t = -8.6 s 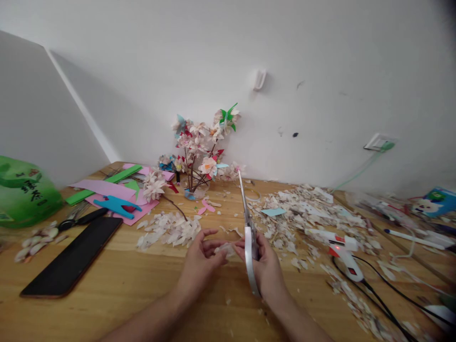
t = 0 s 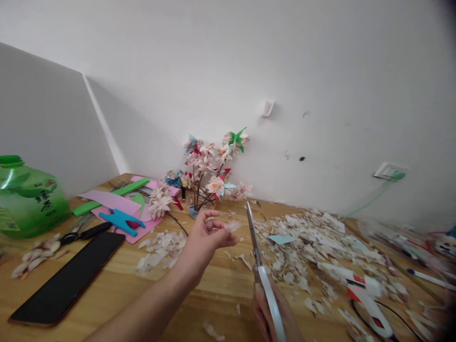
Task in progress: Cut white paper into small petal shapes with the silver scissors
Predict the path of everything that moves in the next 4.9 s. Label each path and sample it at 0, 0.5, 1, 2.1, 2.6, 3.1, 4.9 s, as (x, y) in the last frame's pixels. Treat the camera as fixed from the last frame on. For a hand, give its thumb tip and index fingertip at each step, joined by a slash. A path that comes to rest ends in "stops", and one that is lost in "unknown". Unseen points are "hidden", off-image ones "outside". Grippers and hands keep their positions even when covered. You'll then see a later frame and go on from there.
silver scissors: (261, 273) (278, 267) (288, 267) (250, 273) (252, 274) (252, 275) hidden
white paper petal: (232, 226) (247, 281) (252, 267) (228, 218) (228, 217) (227, 217) (225, 223)
left hand: (235, 228)/(221, 217) (242, 277)/(243, 251) (253, 268)/(240, 247) (229, 218)/(212, 208) stops
right hand: (250, 285)/(249, 287) (251, 279)/(264, 279) (256, 273)/(268, 274) (248, 288)/(238, 281) (250, 300)/(239, 291) (247, 298)/(236, 296) unknown

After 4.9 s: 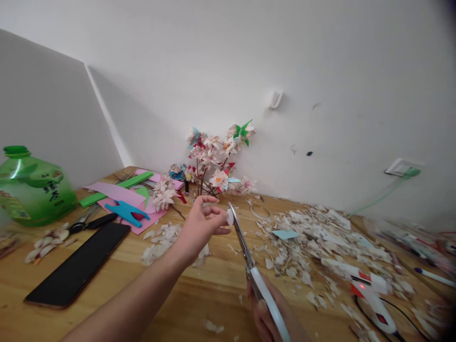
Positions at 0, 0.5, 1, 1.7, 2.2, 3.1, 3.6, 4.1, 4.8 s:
silver scissors: hidden (280, 265) (321, 267) (349, 261) (301, 253) (276, 262) stops
white paper petal: (229, 217) (231, 224) (223, 282) (253, 237) (267, 264) hidden hidden hidden hidden
light blue paper rectangle: (285, 234) (285, 234) (285, 234) (285, 234) (285, 234) (281, 231) (278, 207) stops
left hand: (230, 213)/(216, 202) (233, 218)/(219, 209) (220, 276)/(208, 263) (257, 238)/(247, 231) (273, 261)/(259, 256) (189, 233)/(187, 220) (189, 235)/(192, 223) (204, 249)/(210, 243) (207, 250)/(210, 246)

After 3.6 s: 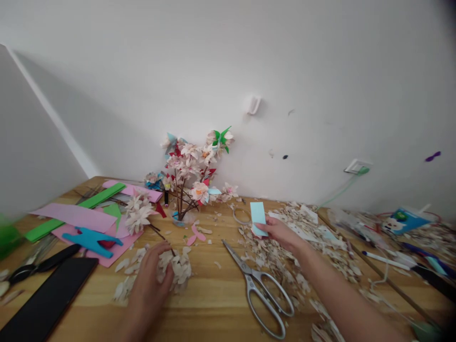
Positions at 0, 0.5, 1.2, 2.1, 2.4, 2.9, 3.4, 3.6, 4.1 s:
small white paper piece: hidden (233, 262) (235, 259) (218, 293) hidden hidden hidden hidden hidden
crumpled white paper piece: hidden hidden hidden hidden hidden (264, 245) (233, 290) (236, 303) (230, 305)
left hand: (169, 263)/(171, 249) (185, 277)/(192, 269) (188, 278)/(192, 271) (208, 293)/(209, 275) (204, 291)/(207, 275) (202, 293)/(206, 282) (231, 281)/(221, 270) (230, 290)/(220, 276) (227, 293)/(219, 280)

